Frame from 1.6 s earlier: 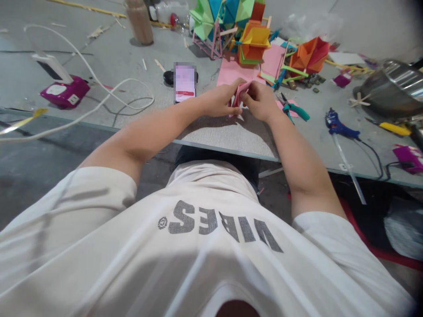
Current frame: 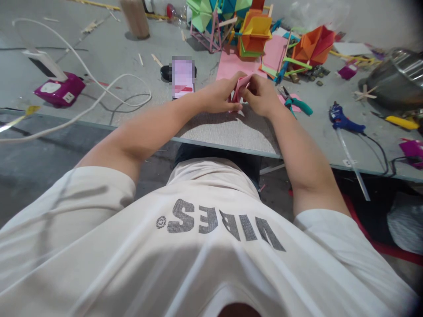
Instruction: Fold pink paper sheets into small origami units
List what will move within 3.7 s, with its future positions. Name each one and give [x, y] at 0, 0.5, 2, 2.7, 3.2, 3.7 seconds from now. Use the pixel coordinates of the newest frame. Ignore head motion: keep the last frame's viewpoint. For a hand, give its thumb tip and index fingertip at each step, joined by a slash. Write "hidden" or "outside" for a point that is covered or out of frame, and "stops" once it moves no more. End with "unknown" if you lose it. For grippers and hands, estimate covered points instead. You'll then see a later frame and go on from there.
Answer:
folded pink paper: [241, 85] [240, 86] [240, 85] [241, 86] [245, 80] [248, 74]
left hand: [241, 112]/[251, 88] [239, 112]/[251, 87] [241, 112]/[249, 86] [239, 105]/[246, 88] [235, 96]/[236, 90] [239, 89]/[232, 91]
right hand: [228, 88]/[236, 87] [230, 88]/[241, 90] [231, 87]/[242, 91] [233, 89]/[245, 91] [239, 76]/[252, 87] [243, 66]/[258, 82]

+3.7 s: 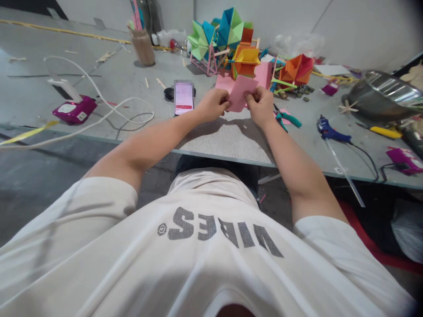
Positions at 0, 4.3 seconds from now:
right hand: [236, 88]/[250, 100] [225, 104]/[235, 106]

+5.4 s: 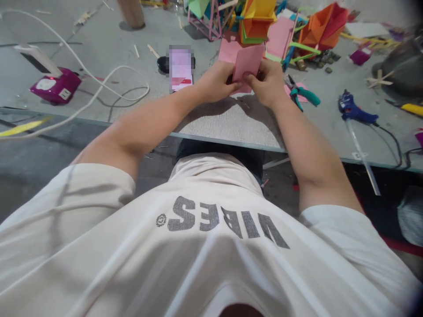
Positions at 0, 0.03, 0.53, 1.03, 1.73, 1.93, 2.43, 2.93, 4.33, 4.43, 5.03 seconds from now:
folded pink paper: [248, 64] [247, 65] [247, 68] [247, 72] [243, 86] [242, 74] [252, 60] [250, 62] [244, 64] stops
left hand: [238, 91]/[233, 91] [238, 92]/[233, 91] [243, 71]/[233, 80] [242, 71]/[230, 77] [240, 64]/[231, 73] [236, 51]/[228, 65] [244, 78]/[235, 74] [254, 76]/[238, 77] [242, 85]/[236, 84] [241, 85]/[238, 84] [241, 87]/[240, 84]

